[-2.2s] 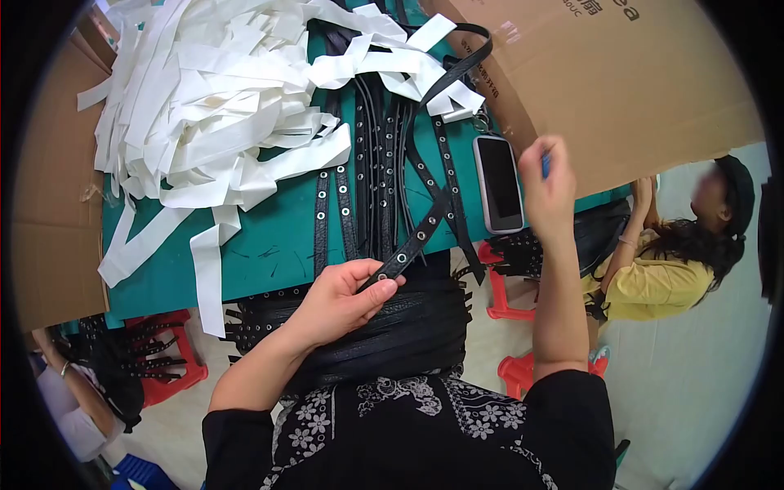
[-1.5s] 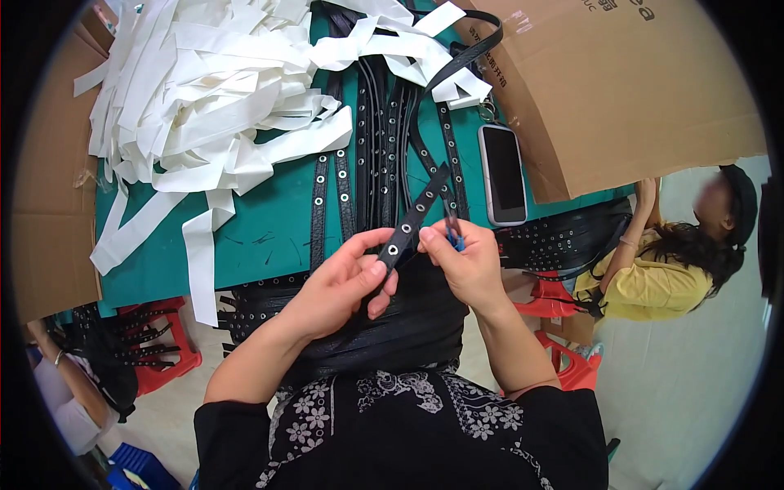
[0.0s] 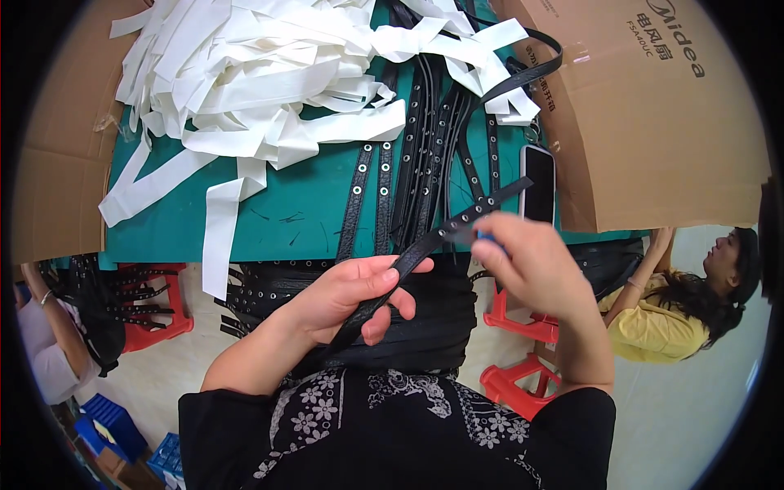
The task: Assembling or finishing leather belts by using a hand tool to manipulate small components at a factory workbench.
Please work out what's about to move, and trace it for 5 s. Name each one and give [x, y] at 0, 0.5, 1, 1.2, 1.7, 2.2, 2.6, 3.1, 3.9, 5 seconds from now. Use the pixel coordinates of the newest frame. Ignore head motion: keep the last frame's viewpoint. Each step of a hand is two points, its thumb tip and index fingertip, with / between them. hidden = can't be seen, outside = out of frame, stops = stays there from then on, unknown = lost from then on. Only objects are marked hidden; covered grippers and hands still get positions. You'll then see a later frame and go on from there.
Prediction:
blue-handled thread snips: [485, 238] [445, 264] [435, 266] [488, 226] [445, 260] [453, 262] [468, 254] [480, 255] [443, 255] [531, 220]
black leather strap with eyelets: [394, 272] [410, 272] [414, 278] [418, 274] [423, 260] [413, 253] [421, 252] [418, 252] [414, 246] [413, 235]
left hand: [391, 267]/[425, 266] [410, 282]/[434, 272] [413, 286]/[437, 283] [415, 288]/[437, 274] [406, 281]/[410, 236] [409, 270]/[420, 244] [412, 264]/[422, 244] [434, 281]/[420, 260] [432, 276]/[415, 262] [402, 236]/[413, 256]
right hand: [482, 249]/[483, 236] [453, 276]/[462, 266] [440, 275]/[451, 262] [473, 235]/[484, 231] [423, 259]/[432, 278] [429, 251]/[426, 260] [462, 244]/[451, 264] [448, 258]/[440, 263] [424, 260]/[445, 242] [514, 200]/[506, 214]

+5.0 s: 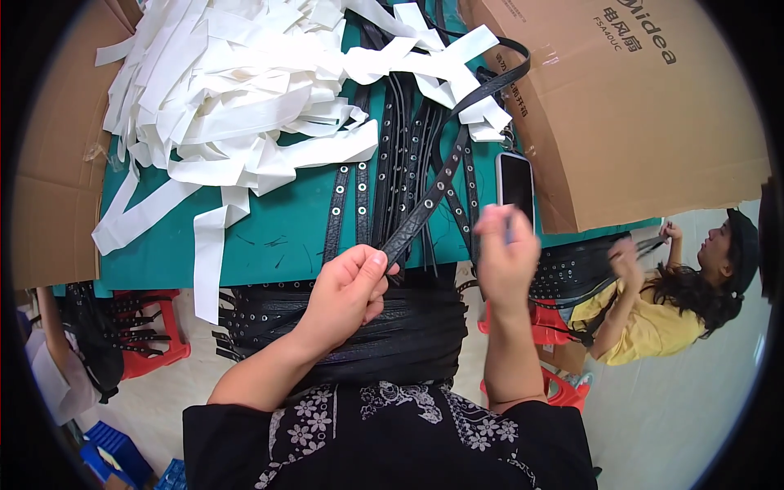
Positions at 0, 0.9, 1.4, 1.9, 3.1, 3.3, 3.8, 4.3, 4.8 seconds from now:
blue-handled thread snips: [507, 228] [428, 247] [478, 232] [459, 203] [454, 258] [426, 268] [411, 270] [478, 257] [448, 247]
black leather strap with eyelets: [392, 251] [392, 255] [392, 254] [385, 260] [379, 267] [385, 269] [393, 272] [398, 258] [413, 249]
left hand: [381, 253]/[394, 272] [384, 258]/[399, 252] [382, 254]/[401, 250] [369, 276]/[384, 259] [376, 281]/[395, 265] [381, 287]/[398, 274] [384, 289]/[399, 281] [383, 282]/[396, 255] [376, 294]/[381, 261]
right hand: [489, 210]/[482, 224] [427, 254]/[443, 250] [470, 237]/[465, 229] [429, 199]/[428, 219] [444, 266]/[454, 246] [427, 275]/[437, 254] [413, 279]/[424, 260] [446, 260]/[465, 256] [409, 266]/[430, 248]

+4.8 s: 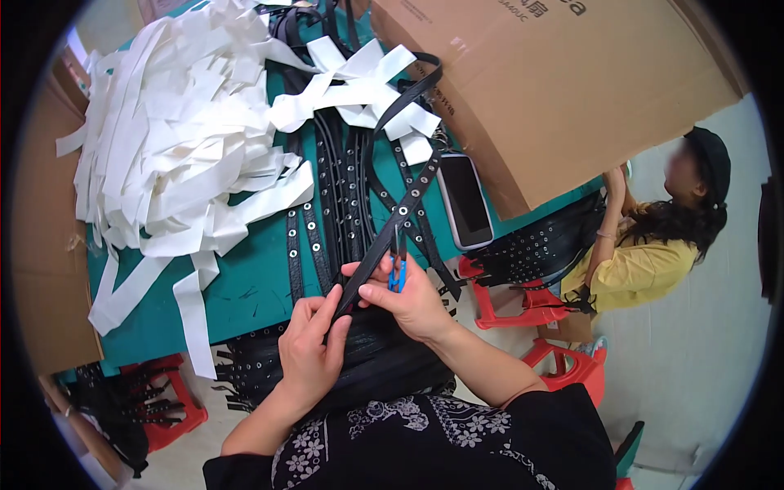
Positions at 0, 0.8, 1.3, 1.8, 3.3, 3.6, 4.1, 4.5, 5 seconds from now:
blue-handled thread snips: [398, 261] [404, 283] [426, 277] [427, 267] [399, 281] [439, 259] [411, 269] [407, 270] [455, 226]
black leather strap with eyelets: [365, 271] [376, 262] [375, 268] [373, 265] [374, 272] [376, 272] [378, 273] [377, 273] [392, 271]
left hand: [343, 319]/[338, 289] [366, 273]/[369, 281] [362, 270]/[371, 285] [366, 275]/[372, 276] [365, 277]/[367, 285] [365, 279]/[369, 285] [368, 284]/[379, 270] [366, 282]/[379, 268] [371, 305]/[381, 295]
right hand: [365, 287]/[381, 266] [382, 274]/[394, 275] [389, 272]/[408, 270] [380, 283]/[410, 263] [398, 289]/[407, 274] [427, 264]/[434, 255] [408, 277]/[420, 264] [406, 278]/[417, 265] [424, 227]/[441, 227]

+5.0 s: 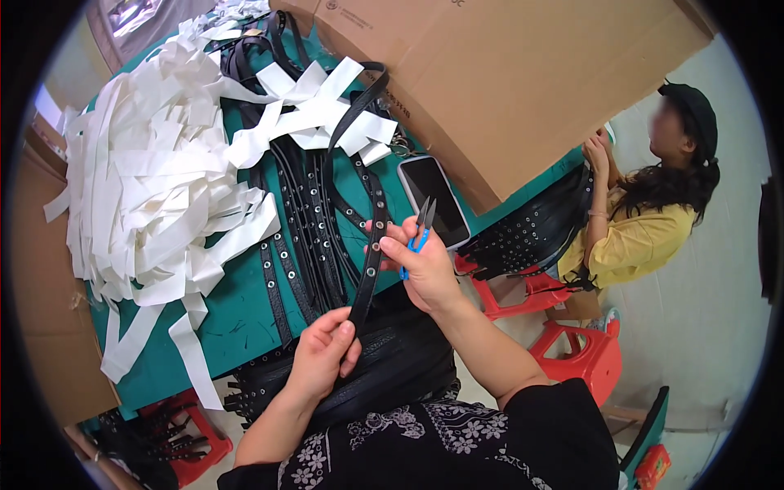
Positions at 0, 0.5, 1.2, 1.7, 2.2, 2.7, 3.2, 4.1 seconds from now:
blue-handled thread snips: [420, 234] [536, 316] [363, 192] [345, 91] [350, 140] [369, 169] [376, 171] [383, 231]
black leather strap with eyelets: [366, 288] [429, 364] [367, 359] hidden hidden hidden hidden hidden
black leather strap with eyelets: [360, 104] [360, 104] [360, 104] [317, 99] [313, 159] [349, 151] [360, 139] [343, 215]
left hand: [348, 324]/[358, 312] [387, 412]/[406, 381] [369, 381]/[369, 363] [319, 297]/[312, 272] [318, 307]/[337, 283] [308, 298]/[318, 299] [301, 284]/[280, 249] [325, 317]/[350, 312]
right hand: [389, 240]/[407, 237] [517, 317]/[529, 318] [358, 211]/[369, 194] [326, 127]/[340, 112] [318, 164]/[342, 156] [331, 184]/[357, 184] [334, 189]/[361, 188] [353, 235]/[371, 237]

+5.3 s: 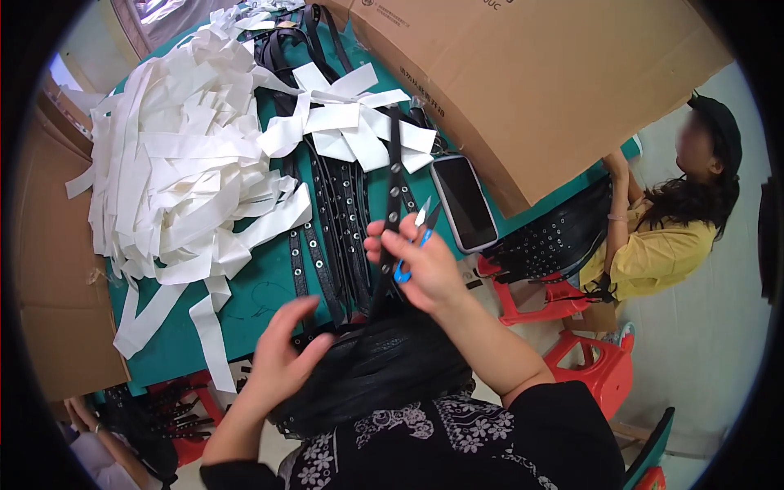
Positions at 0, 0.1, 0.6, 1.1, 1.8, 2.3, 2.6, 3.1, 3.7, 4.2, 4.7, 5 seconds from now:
blue-handled thread snips: [419, 236] [419, 258] [421, 271] [467, 266] [428, 279] [450, 264] [437, 247] [427, 267] [428, 274] [425, 274] [439, 249] [425, 291]
black leather strap with eyelets: [387, 260] [382, 279] [378, 290] [374, 320] [380, 326] [382, 327] [385, 312] [379, 311] [388, 316] [386, 313] [384, 316] [378, 308]
left hand: [324, 344]/[318, 313] [371, 310]/[365, 282] [376, 314]/[388, 313] [375, 321]/[387, 294] [380, 334]/[395, 293] [379, 323]/[400, 294] [394, 319]/[393, 277] [384, 311]/[395, 284] [387, 326]/[402, 295] [387, 326]/[401, 294] [386, 321]/[403, 294] [384, 308]/[400, 309]
right hand: [390, 234]/[411, 238] [385, 258]/[408, 261] [383, 281]/[411, 277] [463, 269]/[467, 259] [426, 284]/[435, 273] [432, 273]/[425, 254] [407, 259]/[415, 263] [436, 277]/[434, 252] [439, 280]/[430, 261] [437, 283]/[432, 265] [442, 267]/[438, 245] [430, 306]/[431, 282]

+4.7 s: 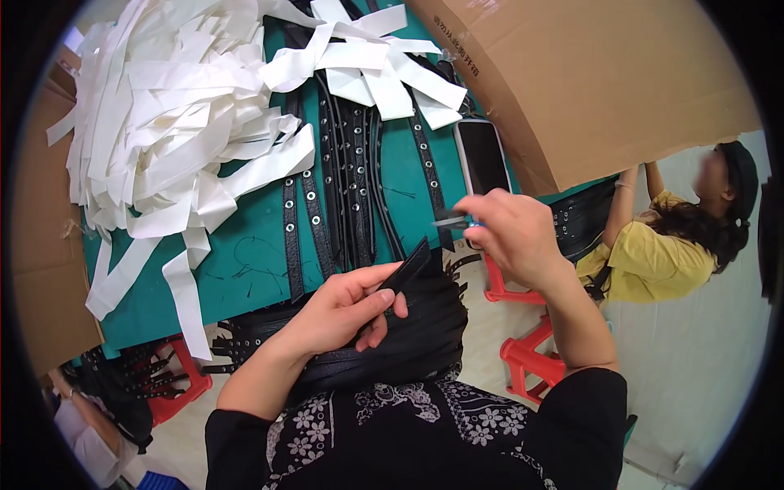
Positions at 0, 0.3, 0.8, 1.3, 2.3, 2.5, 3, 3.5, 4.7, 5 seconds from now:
blue-handled thread snips: [463, 222] [439, 266] [417, 264] [418, 260] [459, 208] [479, 200] [486, 199] [520, 204] [448, 165] [442, 179]
black leather strap with eyelets: [388, 289] [385, 281] [392, 266] [393, 263] [385, 291] [389, 296] [384, 301] [370, 314] [346, 324] hidden
black leather strap with eyelets: [426, 157] [426, 157] [426, 157] [426, 157] [426, 157] [426, 157] [426, 157] [426, 157] [431, 166] [406, 184]
left hand: [391, 296]/[412, 266] [392, 281]/[408, 284] [397, 272]/[413, 275] [397, 271]/[414, 266] [371, 256]/[413, 272] [368, 275]/[406, 289] [382, 278]/[402, 272] [359, 289]/[387, 300] [446, 323]/[454, 308] [365, 263]/[386, 266]
right hand: [463, 243]/[462, 218] [442, 284]/[448, 257] [418, 277]/[428, 257] [417, 272]/[426, 252] [437, 213]/[436, 220] [460, 199]/[456, 207] [469, 197]/[462, 203] [496, 196]/[498, 211] [443, 182]/[454, 168] [404, 210]/[433, 197]

